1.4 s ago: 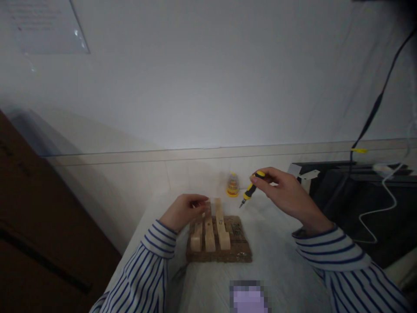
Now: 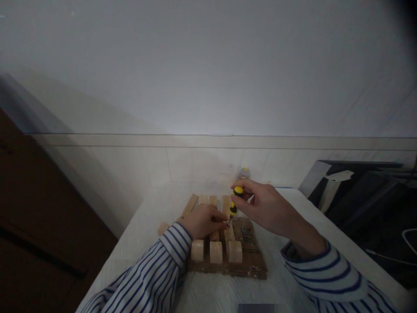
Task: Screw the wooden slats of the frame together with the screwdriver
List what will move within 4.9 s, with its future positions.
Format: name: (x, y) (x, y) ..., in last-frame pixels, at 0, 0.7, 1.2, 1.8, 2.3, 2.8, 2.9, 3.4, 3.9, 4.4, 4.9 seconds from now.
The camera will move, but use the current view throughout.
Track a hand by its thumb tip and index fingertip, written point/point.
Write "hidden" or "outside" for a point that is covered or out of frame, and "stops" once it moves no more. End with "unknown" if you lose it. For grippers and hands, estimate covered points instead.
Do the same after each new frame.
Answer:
left hand: (227, 227)/(229, 224) (227, 227)/(230, 226) (225, 226)/(228, 224) (237, 214)/(229, 207) (235, 207)/(231, 208) (236, 207)/(233, 207) (236, 208)/(233, 206) (235, 209)/(234, 207) stops
right hand: (234, 197)/(231, 194) (232, 199)/(229, 196) (231, 201)/(231, 200) (231, 199)/(235, 201) (230, 200)/(235, 200) (234, 197)/(230, 186) (235, 197)/(229, 185) (235, 197)/(228, 190) (234, 196)/(230, 195) (231, 197)/(229, 192) (236, 196)/(227, 192)

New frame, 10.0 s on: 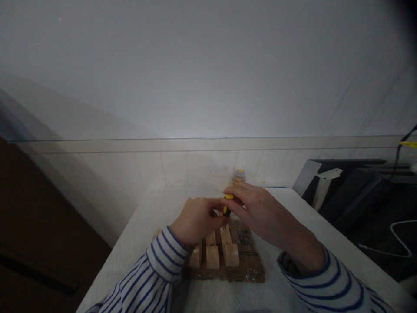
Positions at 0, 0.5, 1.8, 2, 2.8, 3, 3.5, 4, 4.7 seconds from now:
left hand: (229, 219)/(230, 211) (227, 234)/(223, 232) (224, 234)/(222, 231) (224, 235)/(222, 232) (225, 235)/(224, 226) (224, 235)/(224, 227) (224, 235)/(224, 226) (224, 235)/(224, 229) (227, 241)/(225, 228)

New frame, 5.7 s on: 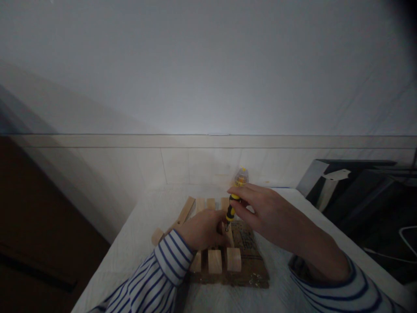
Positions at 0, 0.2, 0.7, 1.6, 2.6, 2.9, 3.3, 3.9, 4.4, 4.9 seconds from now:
yellow and black screwdriver: (231, 210) (231, 210) (229, 210) (230, 209) (229, 207) (230, 207) (230, 208) (232, 204) (231, 198) (231, 192)
small metal screw: (227, 230) (227, 231) hidden hidden hidden hidden hidden (228, 226) (226, 212) (224, 200)
left hand: (230, 245)/(230, 228) (230, 245)/(230, 228) (230, 246)/(226, 233) (230, 246)/(228, 231) (230, 245)/(228, 232) (230, 245)/(229, 230) (230, 245)/(228, 231) (230, 242)/(230, 227) (222, 190)/(219, 182) (226, 194)/(229, 191)
right hand: (234, 204)/(227, 197) (233, 204)/(227, 200) (229, 204)/(229, 204) (228, 200)/(234, 205) (227, 204)/(225, 199) (227, 203)/(231, 205) (226, 202)/(233, 205) (229, 199)/(235, 203) (228, 196)/(231, 198) (228, 192)/(230, 195)

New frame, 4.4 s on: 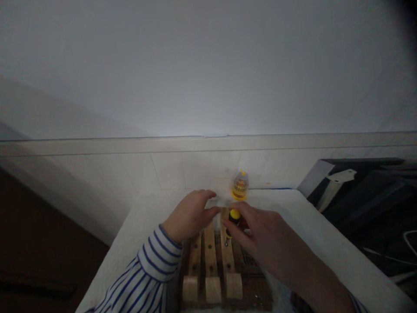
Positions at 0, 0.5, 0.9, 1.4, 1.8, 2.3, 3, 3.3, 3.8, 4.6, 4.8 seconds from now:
yellow and black screwdriver: (232, 224) (231, 214) (230, 208) (232, 208) (230, 209) (229, 209) (228, 209) (228, 210) (227, 211) (228, 213) (227, 215)
small metal screw: (226, 244) (223, 224) (222, 217) (221, 217) (220, 218) (219, 217) (219, 217) (219, 218) (219, 219) (219, 220) (219, 223)
left hand: (220, 208)/(217, 196) (225, 209)/(228, 203) (225, 207)/(228, 209) (224, 206)/(227, 208) (224, 208)/(226, 210) (224, 208)/(226, 210) (224, 208)/(225, 212) (223, 208)/(225, 212) (223, 208)/(223, 214) (223, 209)/(225, 211) (223, 209)/(226, 211)
right hand: (228, 222)/(232, 223) (228, 215)/(230, 216) (228, 207)/(230, 212) (229, 210)/(230, 212) (228, 211)/(230, 213) (226, 209)/(229, 211) (226, 210)/(226, 211) (226, 212)/(225, 210) (226, 212)/(225, 214) (224, 212)/(230, 220) (223, 212)/(230, 217)

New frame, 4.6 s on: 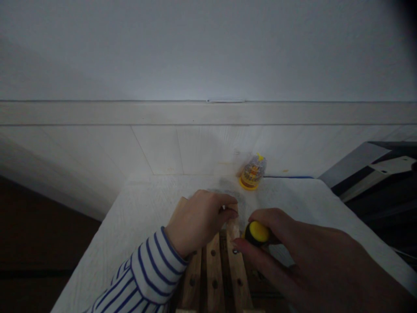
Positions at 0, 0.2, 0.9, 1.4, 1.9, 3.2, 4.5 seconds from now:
yellow and black screwdriver: (252, 237) (252, 242) (257, 271) (268, 304) (269, 299) (268, 298) (274, 288)
small metal screw: (235, 251) (235, 257) outside outside outside outside outside
left hand: (234, 213)/(236, 215) (234, 213)/(237, 215) (234, 224)/(238, 223) (236, 224)/(241, 222) (238, 225)/(240, 224) (238, 227)/(242, 224) (276, 298)/(271, 290)
right hand: (247, 239)/(255, 248) (246, 239)/(254, 243) (246, 276)/(239, 247) (283, 301)/(239, 246) (269, 294)/(243, 268) (271, 298)/(244, 265) outside

